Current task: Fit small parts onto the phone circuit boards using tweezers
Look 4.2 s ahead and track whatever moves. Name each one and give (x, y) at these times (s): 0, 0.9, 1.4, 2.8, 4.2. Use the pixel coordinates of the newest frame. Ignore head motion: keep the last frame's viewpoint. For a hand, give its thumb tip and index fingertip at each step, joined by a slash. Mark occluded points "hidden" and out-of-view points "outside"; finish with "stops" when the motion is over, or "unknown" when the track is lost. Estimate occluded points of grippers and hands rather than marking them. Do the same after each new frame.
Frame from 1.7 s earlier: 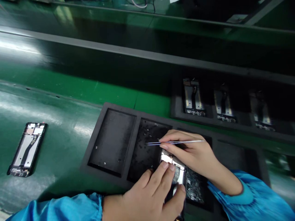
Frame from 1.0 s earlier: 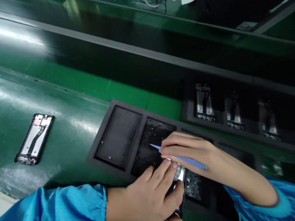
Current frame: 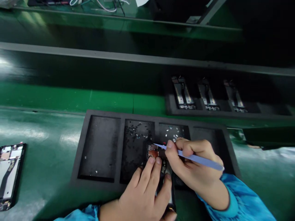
blue tweezers: (189, 157) (185, 145) (227, 139) (269, 155) (219, 138)
left hand: (174, 208)/(169, 173) (146, 142)/(152, 143) (146, 143)/(149, 141) unknown
right hand: (169, 142)/(183, 157) (174, 137)/(184, 148) (204, 131)/(223, 144) (282, 154)/(257, 148) (233, 132)/(219, 128)

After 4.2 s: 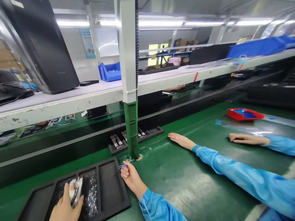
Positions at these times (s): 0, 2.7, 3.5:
blue tweezers: (123, 166) (115, 180) (115, 197)
right hand: (124, 160)/(121, 160) (111, 182)/(109, 180) (104, 195)/(107, 189)

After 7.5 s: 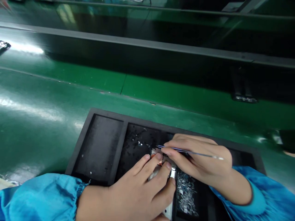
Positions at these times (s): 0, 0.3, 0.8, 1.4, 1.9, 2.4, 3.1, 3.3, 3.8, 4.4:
blue tweezers: (190, 152) (210, 149) (193, 147) (210, 137) (198, 142) (178, 135) (163, 137) (162, 137) (210, 147) (190, 144)
phone frame with circuit board: (163, 183) (164, 183) (163, 183) (164, 183) (165, 183) (163, 181) (165, 179) (165, 180) (163, 188) (162, 190)
left hand: (171, 220)/(174, 179) (172, 219)/(173, 178) (172, 219)/(173, 178) (172, 219)/(172, 178) (171, 219)/(173, 178) (165, 200)/(172, 178) (166, 198)/(173, 178) (166, 200)/(173, 178) outside/(174, 180) outside/(173, 180)
right hand: (164, 146)/(166, 152) (172, 142)/(172, 151) (165, 141)/(167, 148) (181, 136)/(183, 149) (172, 138)/(174, 148) (158, 135)/(155, 134) (147, 137)/(144, 139) (148, 136)/(146, 141) (176, 145)/(179, 154) (168, 144)/(170, 153)

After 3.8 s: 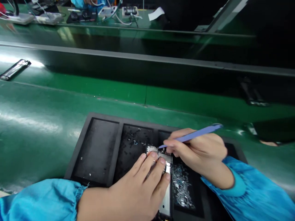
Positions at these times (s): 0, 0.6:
blue tweezers: (190, 136) (176, 136)
right hand: (164, 138)/(169, 146) (157, 137)/(161, 147)

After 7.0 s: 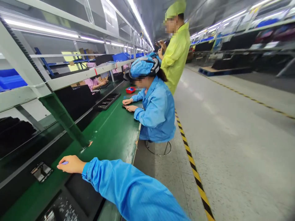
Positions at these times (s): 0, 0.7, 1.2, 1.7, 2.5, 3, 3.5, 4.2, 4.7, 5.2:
blue tweezers: (65, 163) (66, 177) (67, 170) (66, 180) (68, 181) (67, 181) (55, 194) (32, 220) (34, 216) (28, 206)
right hand: (54, 169)/(59, 168) (52, 183)/(57, 183) (58, 178)/(66, 180) (57, 189)/(63, 192) (61, 191)/(70, 193) (60, 194)/(70, 194) unknown

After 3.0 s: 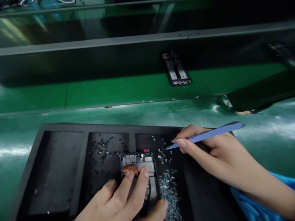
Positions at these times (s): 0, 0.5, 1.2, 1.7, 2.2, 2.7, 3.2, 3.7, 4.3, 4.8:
blue tweezers: (205, 136) (186, 142) (150, 153) (148, 142) (174, 132) (130, 141) (140, 142) (139, 146) (158, 149) (162, 151)
phone frame with circuit board: (140, 189) (142, 197) (141, 194) (141, 194) (141, 193) (142, 190) (150, 202) (151, 204) outside (149, 219)
left hand: (144, 210)/(164, 199) outside/(159, 200) (145, 211)/(161, 199) (143, 210)/(159, 197) (146, 211)/(161, 198) (149, 215)/(161, 202) outside/(169, 219) outside outside/(134, 190) (137, 202)/(136, 176)

